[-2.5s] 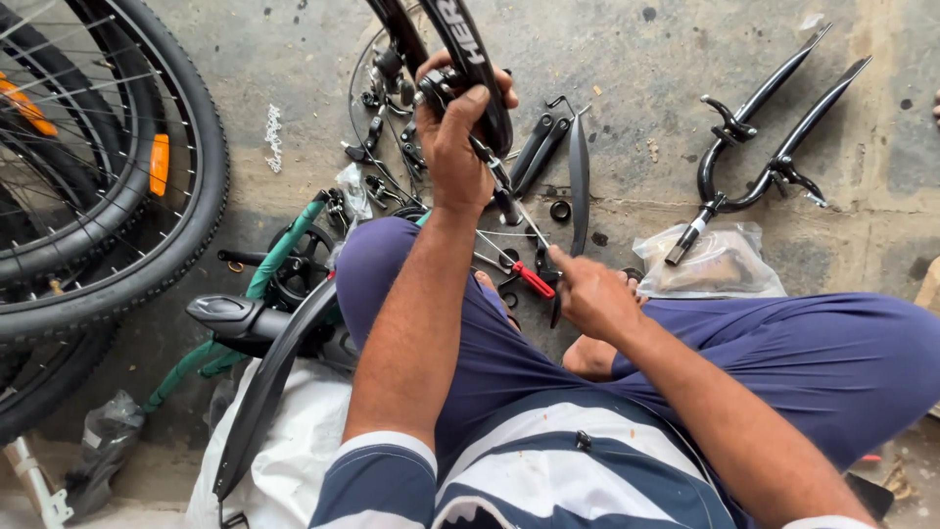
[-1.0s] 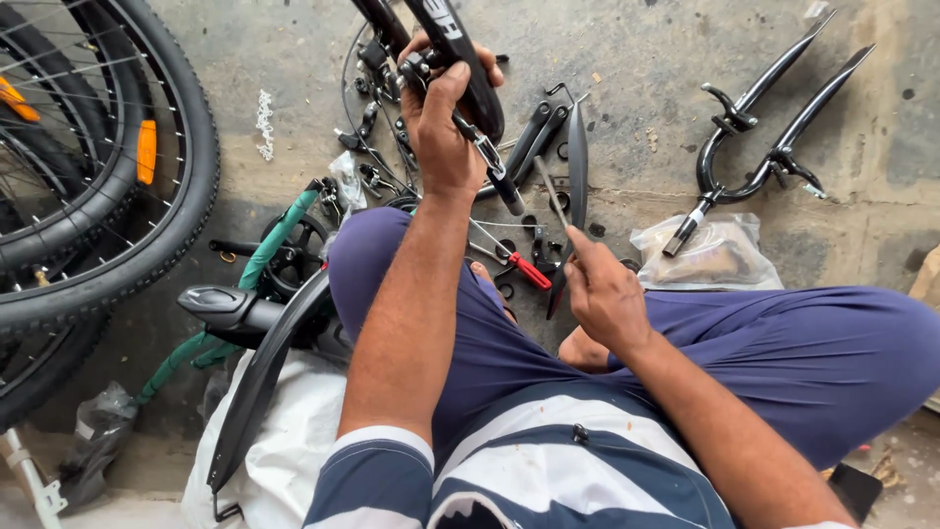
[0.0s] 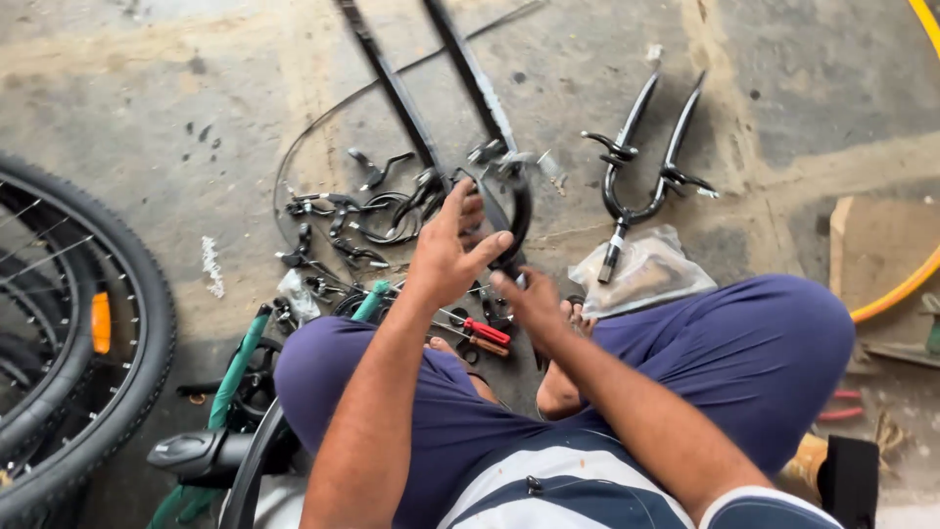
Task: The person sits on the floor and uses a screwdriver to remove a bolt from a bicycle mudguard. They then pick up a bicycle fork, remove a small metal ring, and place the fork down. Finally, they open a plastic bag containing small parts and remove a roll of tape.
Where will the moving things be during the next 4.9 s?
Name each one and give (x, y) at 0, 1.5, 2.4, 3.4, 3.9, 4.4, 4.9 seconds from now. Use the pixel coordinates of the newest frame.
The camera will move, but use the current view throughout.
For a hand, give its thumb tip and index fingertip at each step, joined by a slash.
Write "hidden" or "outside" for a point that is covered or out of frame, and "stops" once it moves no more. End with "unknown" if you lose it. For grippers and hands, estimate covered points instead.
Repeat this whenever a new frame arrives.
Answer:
black bicycle fork with brake arms: (473, 191) (638, 163) (666, 154) stops
long metal screwdriver-like tool: (514, 270) hidden (910, 325) hidden hidden hidden hidden
clear plastic bag: (640, 275) (640, 275) (640, 275) (700, 270) (664, 286) (652, 297) (648, 288)
small brown cardboard parts box: (646, 279) (646, 279) (646, 279) (687, 280) (671, 287) (666, 303) (658, 292)
left hand: (500, 229)/(471, 185) (241, 313)/(236, 312) (261, 268)/(240, 256) (532, 303)/(518, 282) (631, 295)/(600, 296) (616, 307)/(599, 309) (631, 293)/(614, 304)
right hand: (489, 271)/(495, 276) (611, 199)/(646, 188) (789, 277)/(807, 271) (737, 258)/(735, 249) (643, 285)/(646, 272) (639, 297)/(661, 285) (663, 276)/(679, 265)

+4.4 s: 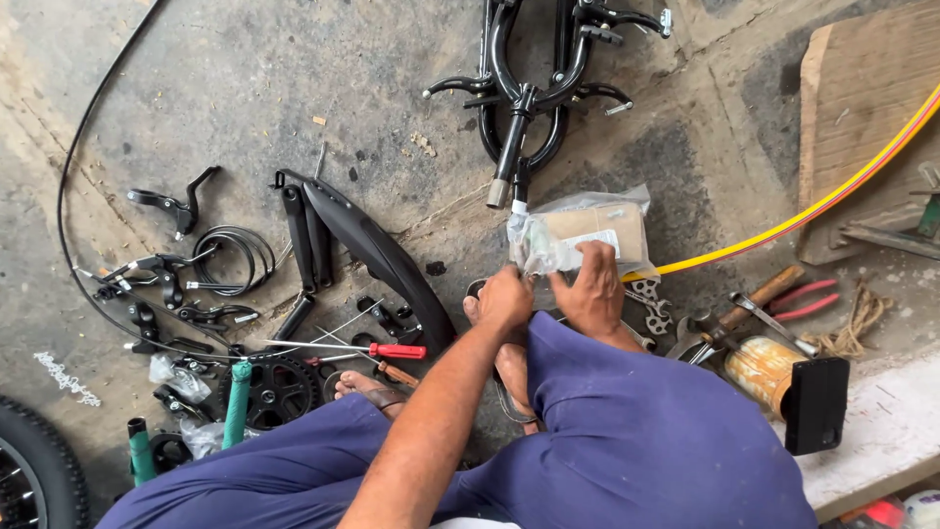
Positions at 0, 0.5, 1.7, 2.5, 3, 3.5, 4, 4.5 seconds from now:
clear plastic bag: (582, 235) (573, 233) (588, 250) (601, 236) (599, 235) (591, 252) (605, 239) (560, 241)
small brown cardboard parts box: (599, 238) (585, 232) (610, 246) (620, 240) (618, 241) (605, 251) (607, 246) (578, 245)
left hand: (537, 271)/(520, 271) (542, 264)/(528, 277) (491, 238)/(481, 252) (516, 261)/(504, 256) (505, 262)/(495, 258) (512, 269)/(500, 250) (531, 282)/(543, 263) (477, 276)/(476, 257)
right hand: (554, 265)/(578, 243) (578, 229)/(596, 209) (648, 248)/(655, 246) (579, 283)/(564, 263) (587, 277)/(586, 265) (628, 203)/(657, 188) (571, 254)/(571, 239) (645, 215)/(638, 208)

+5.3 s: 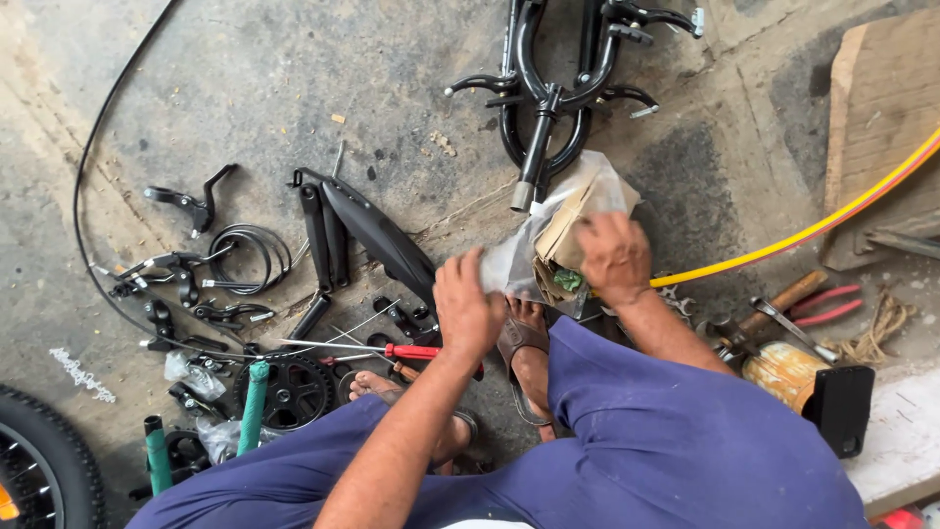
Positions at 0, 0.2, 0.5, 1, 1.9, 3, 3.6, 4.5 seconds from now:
clear plastic bag: (551, 235) (556, 231) (540, 238) (541, 233) (536, 219) (547, 237) (527, 255) (542, 250)
small brown cardboard parts box: (579, 232) (576, 232) (581, 233) (579, 227) (573, 220) (610, 231) (594, 266) (593, 273)
white string: hidden hidden (584, 218) (588, 218) hidden (566, 227) (589, 246) (575, 263)
left hand: (495, 291)/(488, 249) (545, 306)/(555, 273) (536, 299)/(537, 262) (541, 309)/(536, 258) (545, 314)/(539, 255) (539, 312)/(542, 261) (567, 270)/(560, 236) (522, 232)/(522, 240)
right hand: (592, 239)/(582, 230) (588, 239)/(598, 232) (554, 229)/(622, 217) (551, 238)/(611, 201) (554, 214)/(572, 214) (620, 229)/(597, 230) (608, 268)/(584, 272) (615, 286)/(590, 277)

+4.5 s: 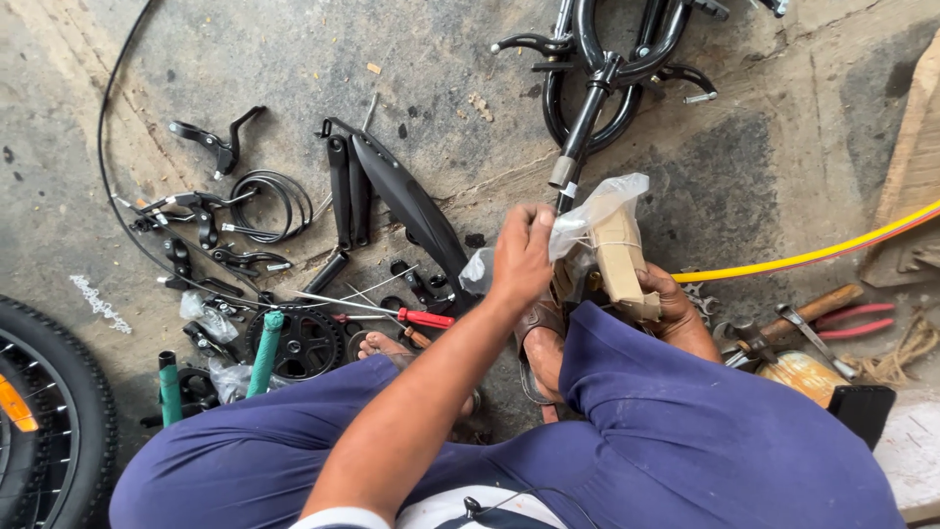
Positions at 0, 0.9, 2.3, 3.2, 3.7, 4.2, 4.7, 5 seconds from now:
clear plastic bag: (573, 228) (573, 216) (578, 214) (592, 223) (583, 208) (552, 228) (544, 227) (539, 221)
small brown cardboard parts box: (621, 257) (600, 260) (621, 234) (629, 258) (613, 264) (696, 214) (713, 213) (713, 213)
brown cardboard box lid: hidden hidden (569, 268) (573, 273) (578, 259) (586, 242) (572, 249) (583, 259)
white string: (605, 244) (597, 250) (551, 164) (509, 226) (576, 234) (635, 242) (651, 240) (651, 239)
left hand: (555, 207)/(553, 215) (566, 279)/(588, 256) (543, 210)/(537, 209) (471, 189)/(474, 171) (552, 208)/(545, 211) (522, 225)/(515, 211) (509, 221)/(501, 207) (499, 213)/(492, 200)
right hand: (644, 273)/(617, 261) (608, 261)/(590, 251) (630, 243)/(621, 235) (637, 271)/(629, 231) (621, 282)/(629, 229) (708, 238)/(727, 186) (567, 253)/(569, 214) (567, 276)/(578, 213)

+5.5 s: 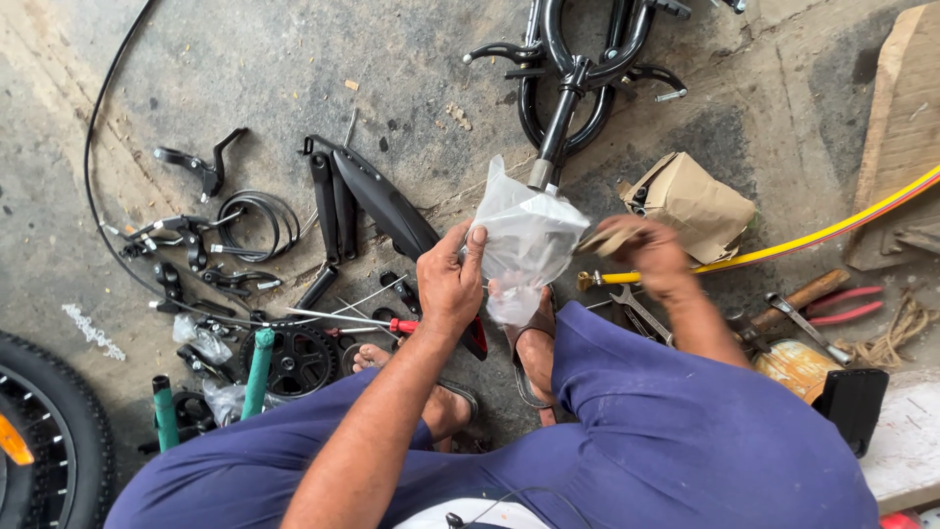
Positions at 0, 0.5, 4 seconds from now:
clear plastic bag: (521, 238) (488, 222) (829, 151)
brown cardboard box lid: (611, 238) (656, 220) (640, 291)
white string: (607, 257) (577, 286) hidden
left hand: (484, 227)/(479, 215) (462, 274)/(452, 262) unknown
right hand: (608, 236)/(602, 224) (650, 212)/(656, 215) (686, 244)/(707, 228)

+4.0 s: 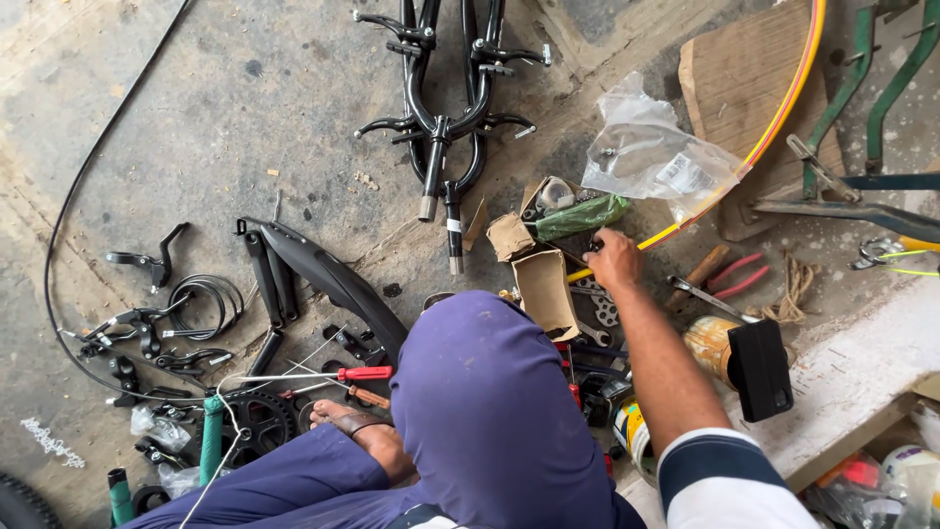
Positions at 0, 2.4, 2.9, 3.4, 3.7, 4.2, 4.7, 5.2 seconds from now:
rolled green plastic packet: (579, 219) (558, 225) (593, 201) (584, 195) (562, 225) (472, 253) (461, 286) (467, 257)
white string: hidden hidden hidden hidden (233, 438) (385, 211) (423, 222) (423, 222)
right hand: (581, 248)/(594, 231) (567, 222)/(564, 198) (583, 208)/(585, 177) (600, 135)/(580, 144) (552, 202)/(545, 195) (470, 276)/(458, 245) (447, 304)/(461, 286) (448, 271)/(457, 255)

